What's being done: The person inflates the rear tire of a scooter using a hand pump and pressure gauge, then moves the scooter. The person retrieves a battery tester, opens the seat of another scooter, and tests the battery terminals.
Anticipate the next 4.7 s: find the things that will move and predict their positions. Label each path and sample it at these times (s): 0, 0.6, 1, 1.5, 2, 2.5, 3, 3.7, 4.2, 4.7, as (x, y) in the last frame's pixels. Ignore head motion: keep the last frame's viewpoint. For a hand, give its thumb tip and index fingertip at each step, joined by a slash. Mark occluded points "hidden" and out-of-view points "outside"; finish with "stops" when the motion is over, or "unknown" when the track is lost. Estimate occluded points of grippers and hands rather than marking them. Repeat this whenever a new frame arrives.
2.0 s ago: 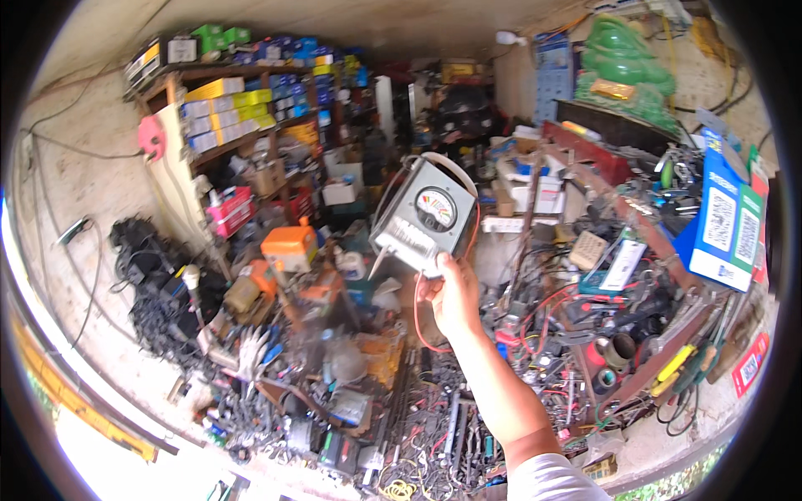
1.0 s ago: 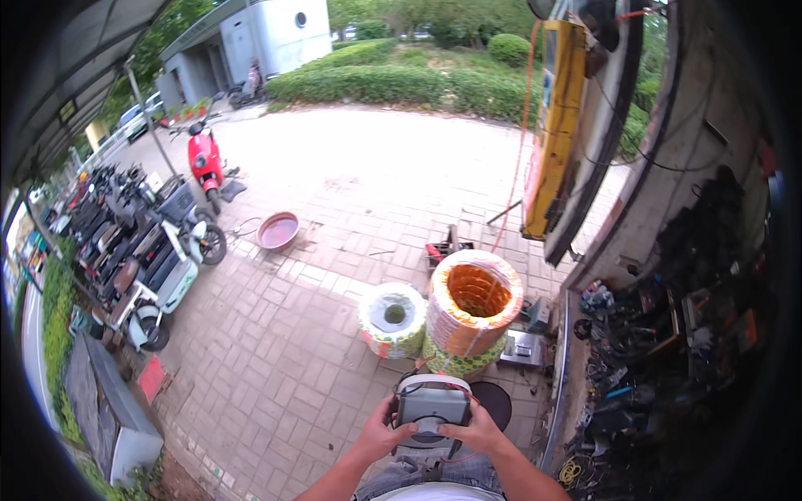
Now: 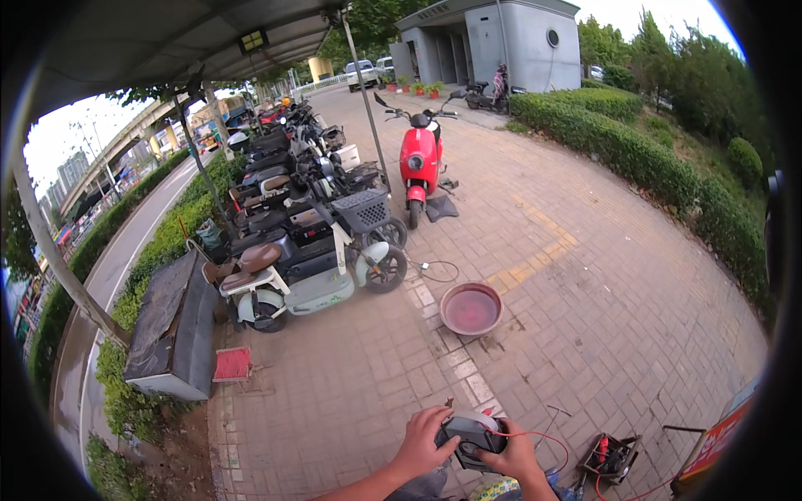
grey analog battery tester: (474, 442) (541, 290) (537, 217) (532, 167) (527, 138) (518, 124) (494, 114) (449, 122) (453, 136) (456, 159)
red test probe with lead: (491, 431) hidden hidden hidden (522, 132) (494, 132) (463, 138) (449, 121) (449, 132) hidden
left hand: (456, 438)/(448, 409) (539, 290)/(533, 289) (535, 209)/(527, 210) (549, 157)/(549, 156) (512, 130)/(513, 135) (486, 140)/(488, 140) (465, 140)/(467, 140) (453, 125)/(454, 124) (453, 135)/(456, 137) (458, 175)/(463, 177)
right hand: (476, 456)/(499, 423) (578, 281)/(567, 278) (596, 209)/(577, 216) (549, 167)/(549, 163) (531, 137)/(531, 140) (520, 122)/(521, 127) (496, 112)/(498, 116) (452, 119)/(452, 122) (456, 132)/(452, 136) (457, 155)/(454, 159)

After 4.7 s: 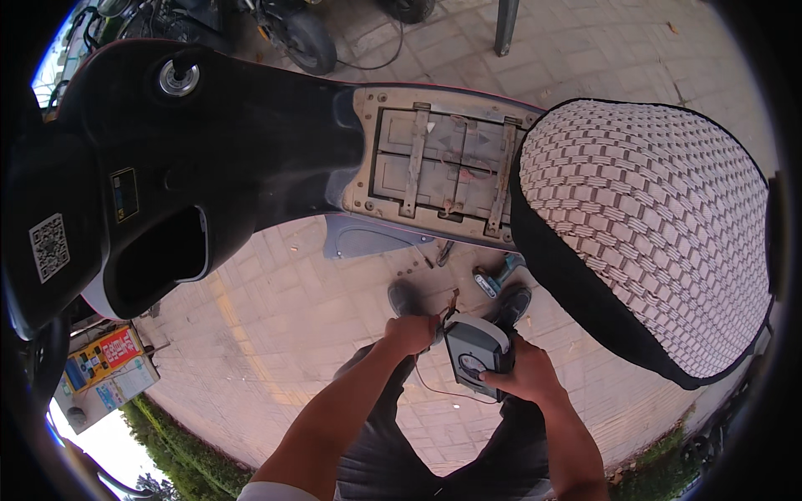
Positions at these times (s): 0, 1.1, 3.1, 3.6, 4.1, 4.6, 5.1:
grey analog battery tester: (479, 357) (455, 300) (503, 114) (501, 105) (482, 110) (508, 102) (508, 102)
red test probe with lead: hidden (432, 268) (297, 236) (312, 233) (420, 159) (436, 151) (439, 143)
left hand: (432, 325)/(423, 333) (398, 195)/(388, 166) (315, 254)/(315, 251) (306, 225)/(306, 219) (409, 160)/(416, 160) (439, 156)/(445, 150) (447, 151)/(449, 147)
right hand: (485, 377)/(509, 346) (463, 325)/(486, 293) (510, 126)/(516, 121) (494, 125)/(527, 118) (475, 140)/(513, 115) (495, 122)/(529, 100) (496, 122)/(519, 102)

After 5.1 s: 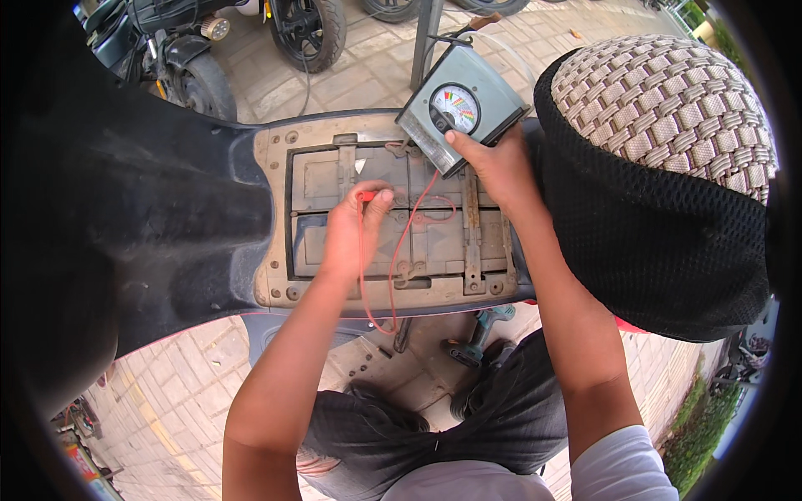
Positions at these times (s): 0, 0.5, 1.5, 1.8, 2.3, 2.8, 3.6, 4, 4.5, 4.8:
grey analog battery tester: (461, 109) (461, 110) (461, 110) (461, 109) (463, 114) (469, 125) (453, 183) (460, 171) (467, 169) (454, 176)
red test probe with lead: (370, 195) (373, 195) (387, 196) (386, 196) (384, 196) (362, 192) (367, 248) (382, 256) (395, 272) (397, 271)
left hand: (389, 193)/(388, 190) (392, 193)/(391, 191) (405, 197)/(396, 195) (404, 196)/(395, 193) (403, 196)/(396, 196) (382, 187)/(382, 186) (388, 255)/(384, 252) (398, 262)/(397, 257) (407, 281)/(404, 270) (410, 277)/(405, 269)
right hand: (451, 136)/(473, 108) (452, 136)/(474, 109) (449, 142)/(471, 111) (449, 142)/(468, 113) (451, 146)/(474, 120) (455, 172)/(490, 129) (441, 234)/(468, 179) (451, 212)/(471, 167) (455, 211)/(474, 169) (448, 225)/(461, 185)

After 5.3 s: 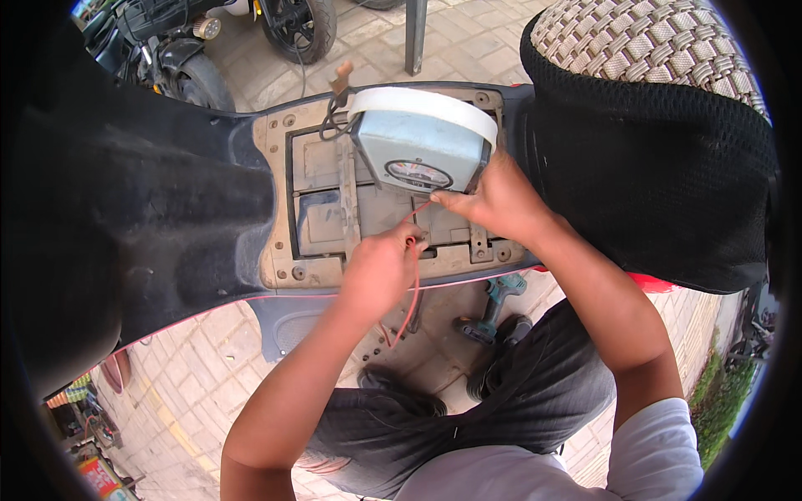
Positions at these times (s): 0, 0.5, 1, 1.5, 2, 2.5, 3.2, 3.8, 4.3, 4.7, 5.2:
grey analog battery tester: (420, 150) (439, 134) (485, 163) (491, 179) (486, 181) (480, 193) (474, 195) (496, 191) (465, 106) (466, 116) (488, 140)
red test probe with lead: (411, 242) (415, 244) (377, 178) (399, 181) (404, 179) (394, 163) (390, 159) (383, 175) (353, 183) (351, 177) (393, 106)
left hand: (425, 247)/(415, 238) (423, 247)/(415, 238) (399, 176)/(397, 172) (420, 183)/(417, 180) (417, 185)/(415, 177) (411, 169)/(408, 169) (404, 167)/(399, 175) (408, 170)/(405, 170) (373, 175)/(371, 171) (372, 168)/(372, 165) (410, 106)/(404, 114)
right hand: (438, 193)/(465, 123) (440, 183)/(466, 122) (482, 213)/(513, 158) (488, 220)/(511, 179) (480, 225)/(496, 186) (473, 246)/(486, 194) (471, 244)/(475, 195) (480, 229)/(482, 198) (457, 150)/(489, 110) (458, 161)/(492, 121) (469, 179)/(485, 148)

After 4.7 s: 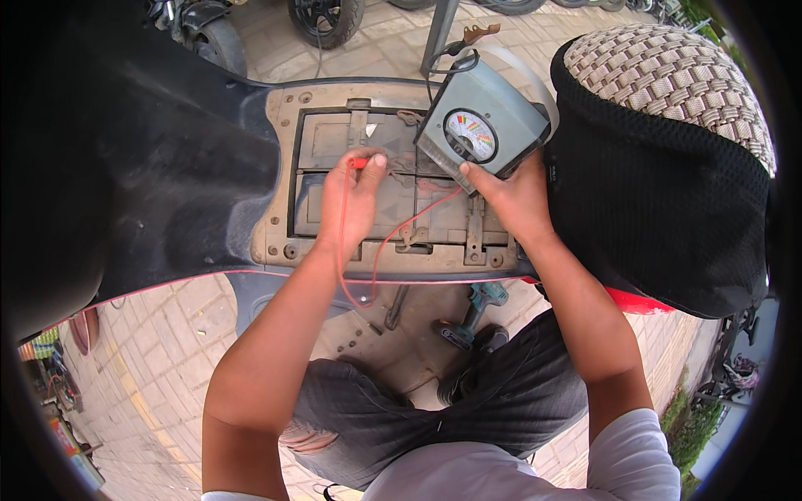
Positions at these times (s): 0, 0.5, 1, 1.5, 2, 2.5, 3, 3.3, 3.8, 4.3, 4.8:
grey analog battery tester: (481, 123) (498, 149) (498, 149) (493, 146) (473, 160) (398, 288) (406, 274) (456, 210) (474, 183) (470, 176) (476, 147)
red test probe with lead: (360, 163) (411, 102) (427, 95) (419, 95) (347, 81) (337, 295) (329, 283) (297, 217) (313, 222) (298, 217) (360, 241)
left hand: (383, 156)/(382, 154) (428, 104)/(420, 111) (436, 108)/(429, 110) (431, 105)/(425, 109) (371, 73)/(372, 79) (353, 257)/(352, 266) (332, 234)/(343, 246) (286, 198)/(298, 211) (330, 219)/(325, 209) (314, 211)/(304, 202) (382, 241)/(379, 231)
right hand: (467, 164)/(504, 131) (475, 182)/(494, 156) (473, 181)/(493, 157) (472, 183)/(488, 158) (451, 202)/(467, 167) (415, 318)/(424, 268) (419, 296)/(419, 269) (467, 233)/(461, 212) (478, 207)/(486, 182) (463, 209)/(487, 174) (461, 181)/(487, 151)

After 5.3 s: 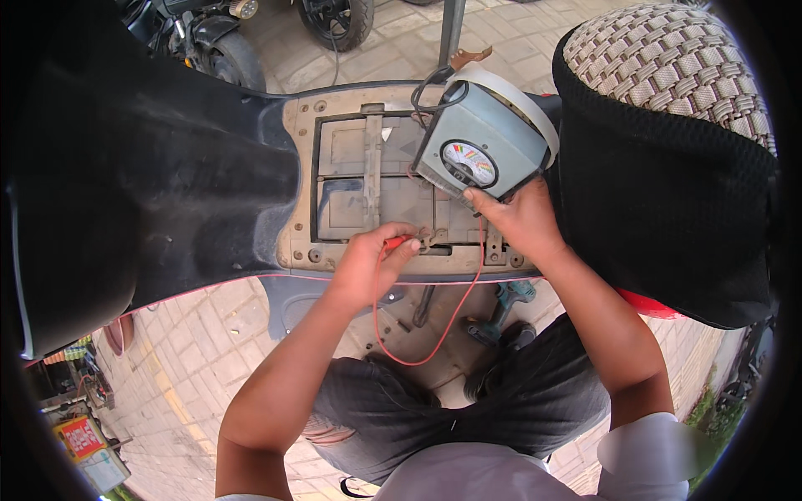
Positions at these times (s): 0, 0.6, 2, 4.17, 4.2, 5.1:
grey analog battery tester: (481, 144) (483, 146) (263, 337) hidden hidden hidden
left hand: (417, 245)/(415, 235) (417, 248)/(412, 234) (267, 363)/(237, 316) (422, 227)/(435, 226) (455, 247)/(453, 245) (497, 318)/(472, 324)
right hand: (471, 190)/(484, 157) (471, 190)/(485, 157) (438, 365)/(423, 309) (416, 366)/(400, 337) (417, 374)/(400, 349) unknown

